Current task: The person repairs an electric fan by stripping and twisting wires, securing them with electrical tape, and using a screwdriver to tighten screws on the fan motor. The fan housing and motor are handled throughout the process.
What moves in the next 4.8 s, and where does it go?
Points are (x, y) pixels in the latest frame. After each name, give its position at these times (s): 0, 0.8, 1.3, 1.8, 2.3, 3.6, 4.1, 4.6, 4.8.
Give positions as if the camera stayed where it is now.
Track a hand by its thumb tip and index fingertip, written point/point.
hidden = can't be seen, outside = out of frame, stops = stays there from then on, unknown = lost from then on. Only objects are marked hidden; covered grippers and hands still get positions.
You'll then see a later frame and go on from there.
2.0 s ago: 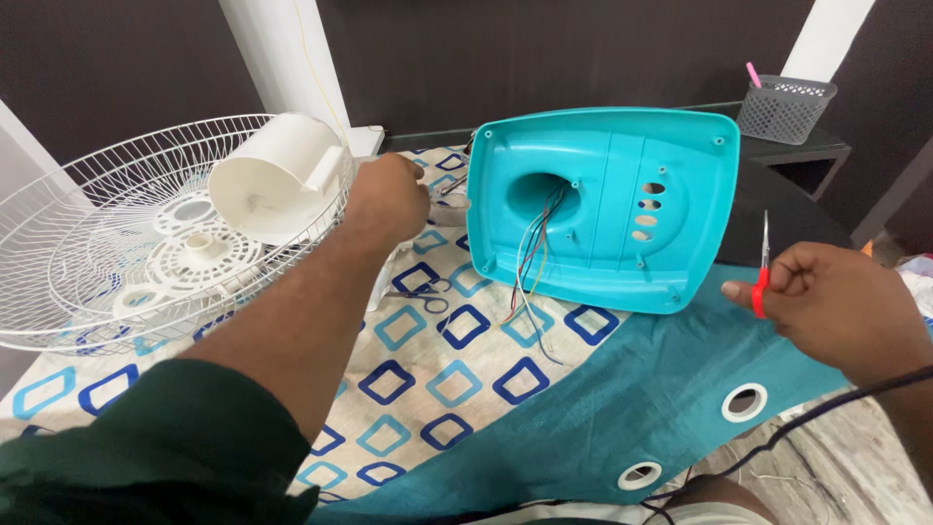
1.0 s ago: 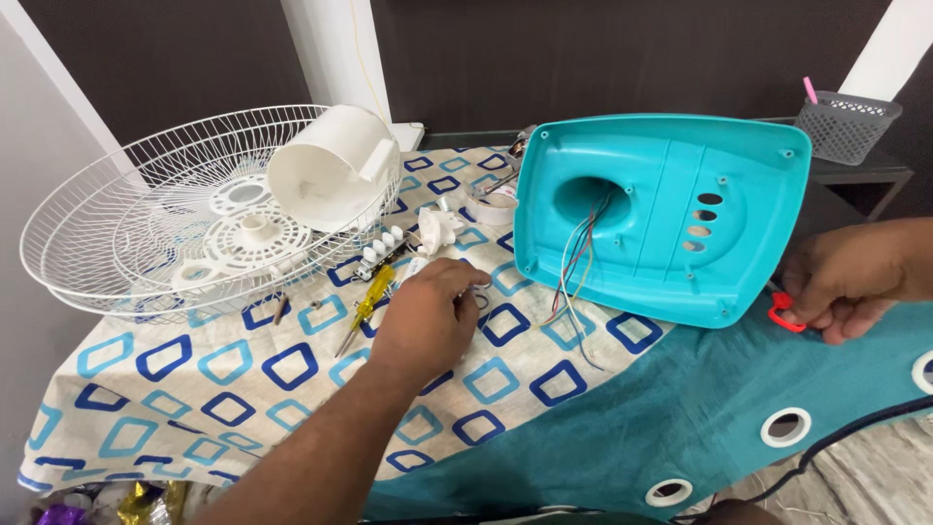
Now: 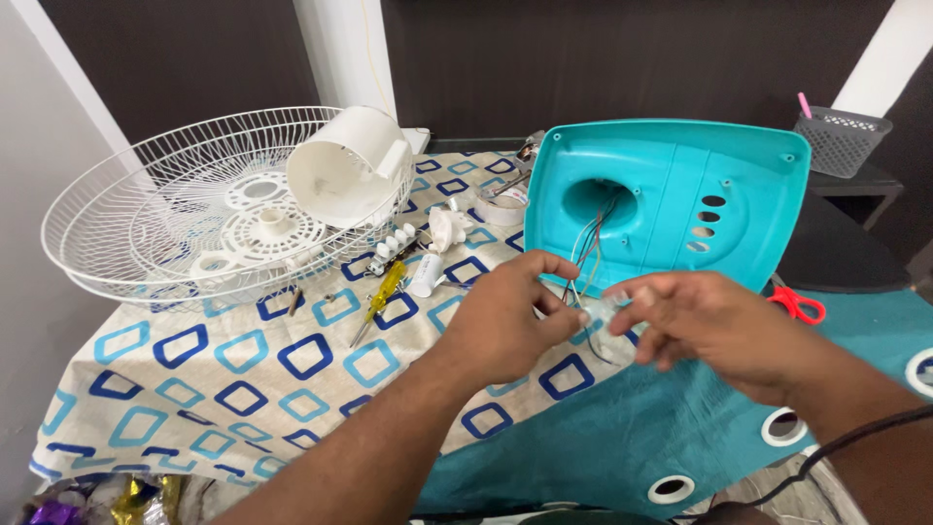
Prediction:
bundle of coloured wires: (585, 255) (585, 255) (602, 225) (588, 224) (589, 228) (578, 245) (581, 249) (590, 245) (588, 246)
strip of clear tape: (604, 306) (600, 310) (668, 277) (660, 265) (617, 262) (573, 255) (576, 260) stops
left hand: (580, 321)/(572, 280) (586, 310)/(581, 316) (610, 243)/(574, 216) (585, 232)/(574, 222) (587, 232)/(578, 249) (571, 254)/(573, 254) stops
right hand: (633, 293)/(615, 308) (622, 305)/(616, 313) (675, 281)/(664, 289) (669, 265)/(663, 282) (622, 266)/(616, 275) (585, 256)/(576, 258) (591, 259)/(580, 264) (587, 249)/(585, 263) (583, 252)/(582, 265)

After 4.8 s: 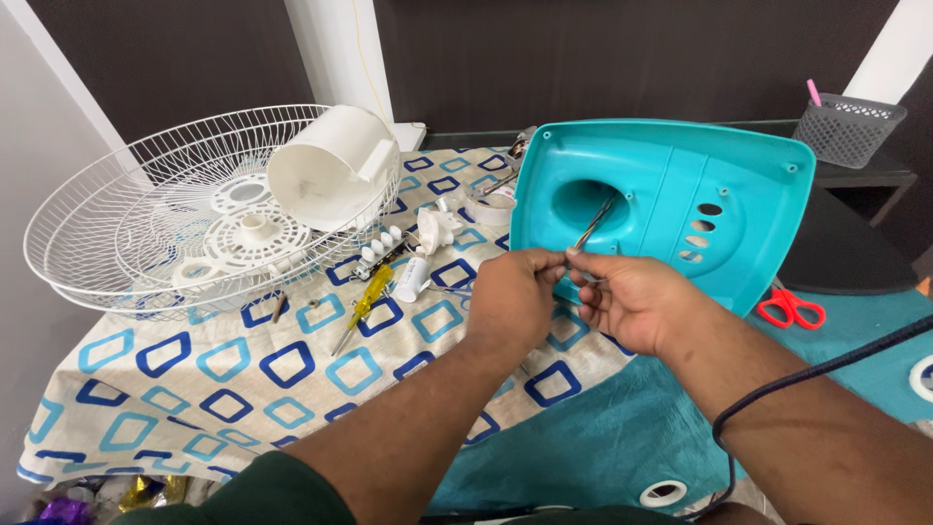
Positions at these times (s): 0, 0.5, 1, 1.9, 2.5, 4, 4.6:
left hand: (560, 263)/(567, 257) (557, 264)/(560, 257) (561, 261)/(564, 278) (558, 262)/(562, 273) (560, 268)/(561, 269) (571, 268)/(566, 277) (567, 263)/(572, 278)
right hand: (574, 252)/(573, 266) (576, 258)/(570, 268) (574, 261)/(572, 270) (582, 260)/(579, 270) (580, 254)/(578, 265) (581, 242)/(585, 270) (588, 256)/(562, 245)

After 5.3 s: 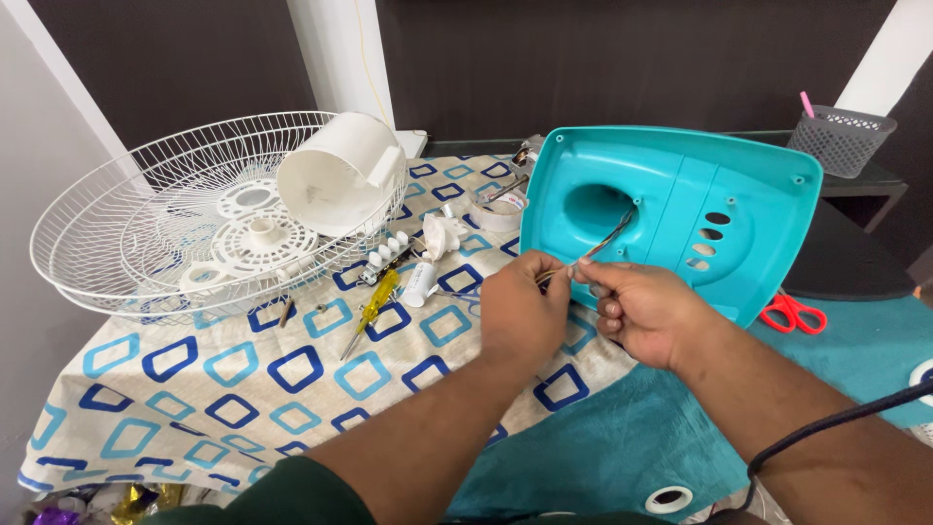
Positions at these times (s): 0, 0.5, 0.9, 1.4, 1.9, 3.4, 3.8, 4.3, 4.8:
left hand: (569, 268)/(560, 275) (571, 263)/(574, 286) (569, 271)/(568, 286) (562, 272)/(570, 280) (564, 273)/(572, 273) (570, 268)/(572, 284) (572, 270)/(571, 290) (577, 282)/(576, 288) (582, 283)/(573, 287)
right hand: (587, 260)/(580, 278) (586, 264)/(583, 281) (584, 266)/(581, 284) (607, 259)/(581, 282) (592, 267)/(577, 276) (597, 245)/(589, 268) (602, 243)/(593, 266) (583, 257)/(587, 272) (586, 264)/(572, 263)

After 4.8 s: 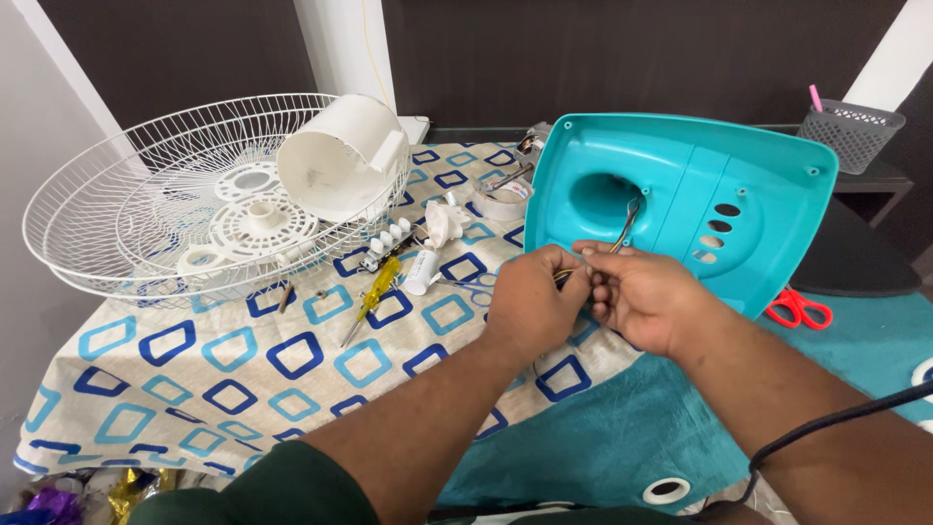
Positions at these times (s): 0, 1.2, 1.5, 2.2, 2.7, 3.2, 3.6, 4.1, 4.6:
right hand: (593, 252)/(578, 252) (594, 248)/(594, 274) (598, 248)/(593, 274) (599, 271)/(587, 275) (584, 254)/(583, 276) (595, 254)/(587, 276) (596, 251)/(591, 270) (604, 246)/(586, 253) (596, 247)/(591, 263)

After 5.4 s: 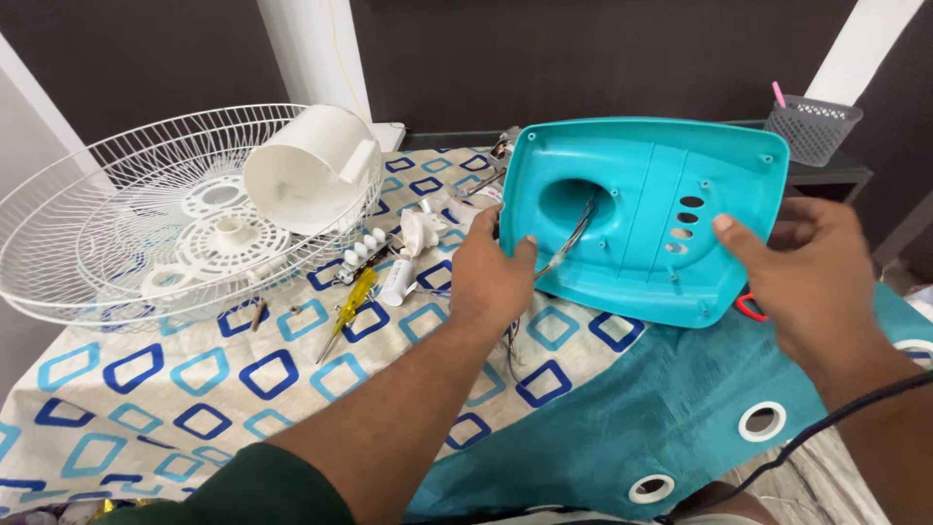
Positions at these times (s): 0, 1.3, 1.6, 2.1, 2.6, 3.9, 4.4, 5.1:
teal fan base: (643, 219) (846, 249) (848, 291) (832, 298) (803, 188) (754, 177) (736, 293) (682, 225)
bundle of coloured wires: (557, 258) (896, 435) (895, 424) (893, 408) (891, 392) (866, 340) (734, 356) (712, 358)
strip of clear tape: (555, 260) hidden hidden hidden hidden hidden (736, 358) hidden
left hand: (529, 239)/(496, 204) (534, 212)/(566, 246) (522, 212)/(554, 241) (514, 239)/(539, 243) (474, 198)/(529, 221) (443, 232)/(522, 251) (544, 213)/(610, 266) (526, 201)/(553, 217)
right hand: (735, 225)/(768, 214) (877, 222)/(810, 240) (869, 226)/(803, 243) (843, 236)/(782, 251) (816, 252)/(759, 266) (772, 302)/(766, 295) (858, 209)/(777, 210) (787, 243)/(755, 251)

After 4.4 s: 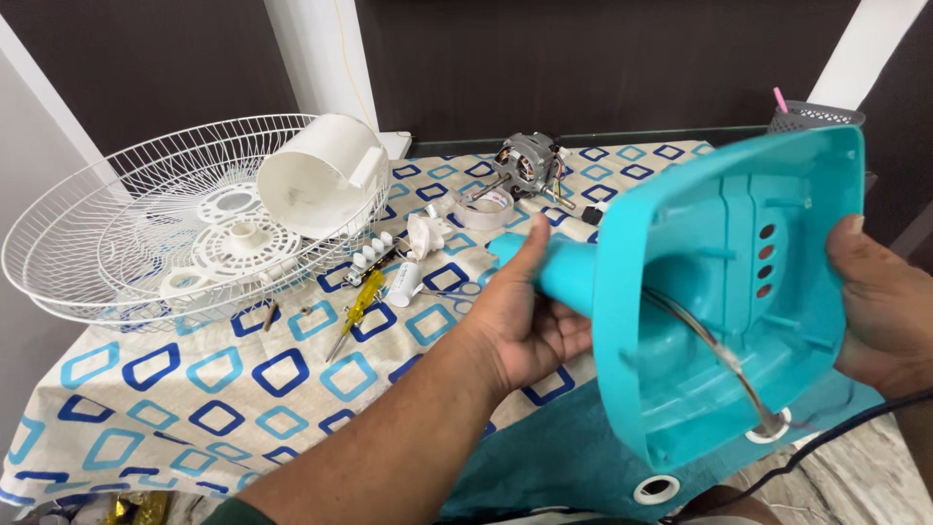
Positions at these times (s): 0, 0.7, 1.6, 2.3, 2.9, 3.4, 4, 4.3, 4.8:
red-handled scissors: (753, 300) (753, 300) (753, 300) (753, 300) (753, 300) (755, 300) (734, 289) (575, 303) (365, 291)
teal fan base: (717, 289) (664, 225) (836, 138) (786, 163) (786, 168) (638, 172) stops
bundle of coloured wires: (725, 354) (703, 356) hidden hidden (795, 231) (803, 247) hidden hidden hidden
left hand: (539, 217)/(603, 268) (522, 206)/(549, 221) (550, 247)/(531, 227) (493, 290)/(477, 272) (498, 294)/(482, 281) (490, 275)/(479, 261) (446, 318)/(443, 314) (397, 338)/(387, 295) (331, 317)/(341, 308)
right hand: (839, 212)/(765, 215) (774, 245)/(745, 254) (756, 221)/(774, 250) (735, 217)/(763, 222) (763, 237)/(833, 197) (738, 302)/(769, 299) (739, 289)/(747, 296) (580, 303)/(577, 293) (429, 328)/(427, 264)

